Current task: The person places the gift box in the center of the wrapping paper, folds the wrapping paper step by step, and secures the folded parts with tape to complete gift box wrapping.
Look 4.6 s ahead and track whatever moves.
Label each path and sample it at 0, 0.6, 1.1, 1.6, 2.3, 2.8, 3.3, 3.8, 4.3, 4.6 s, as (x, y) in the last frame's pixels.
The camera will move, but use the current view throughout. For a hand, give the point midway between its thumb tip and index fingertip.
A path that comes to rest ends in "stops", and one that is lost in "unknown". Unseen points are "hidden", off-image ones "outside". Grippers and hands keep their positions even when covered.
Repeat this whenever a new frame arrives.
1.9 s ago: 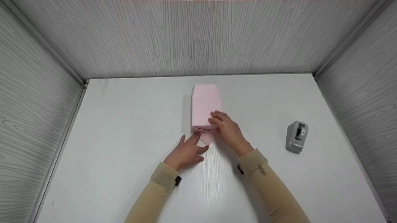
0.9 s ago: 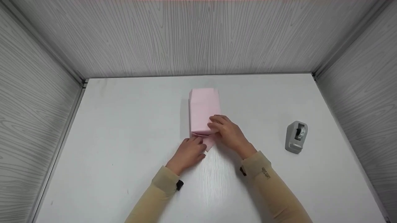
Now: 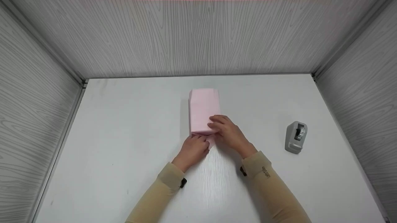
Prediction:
left hand: (205, 143) (207, 138) (207, 138) (205, 129) (205, 128) (196, 126) (198, 129) stops

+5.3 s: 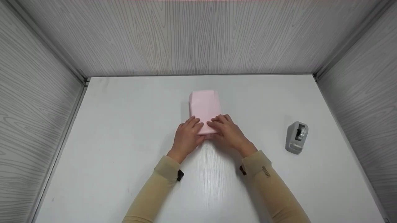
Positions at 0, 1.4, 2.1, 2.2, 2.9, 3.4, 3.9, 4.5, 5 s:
right hand: (206, 126) (232, 120) (299, 130) (303, 134) (298, 140) (298, 140) (300, 140) (296, 144) (292, 150)

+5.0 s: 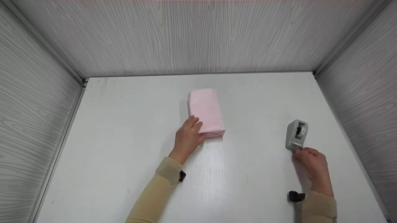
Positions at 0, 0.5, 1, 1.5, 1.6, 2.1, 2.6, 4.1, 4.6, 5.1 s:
piece of clear tape: hidden (296, 148) (296, 149) (295, 153) (290, 152) (253, 141) (223, 138) (209, 130) stops
right hand: (292, 148) (292, 149) (296, 150) (293, 154) (289, 153) (252, 141) (221, 138) (205, 130) stops

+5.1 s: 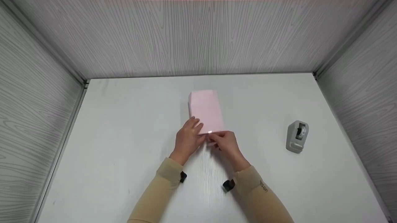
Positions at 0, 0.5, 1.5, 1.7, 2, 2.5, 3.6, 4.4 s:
gift box in pink wrapping paper: (206, 114) (206, 114) (206, 114) (206, 114) (206, 115) (205, 115) (212, 121) (211, 125)
left hand: (201, 127) (202, 127) (201, 126) (201, 127) (198, 121) (193, 118) (194, 127) (194, 122)
right hand: (206, 132) (206, 135) (209, 138) (216, 139) (227, 128) (217, 115) (220, 123) (222, 120)

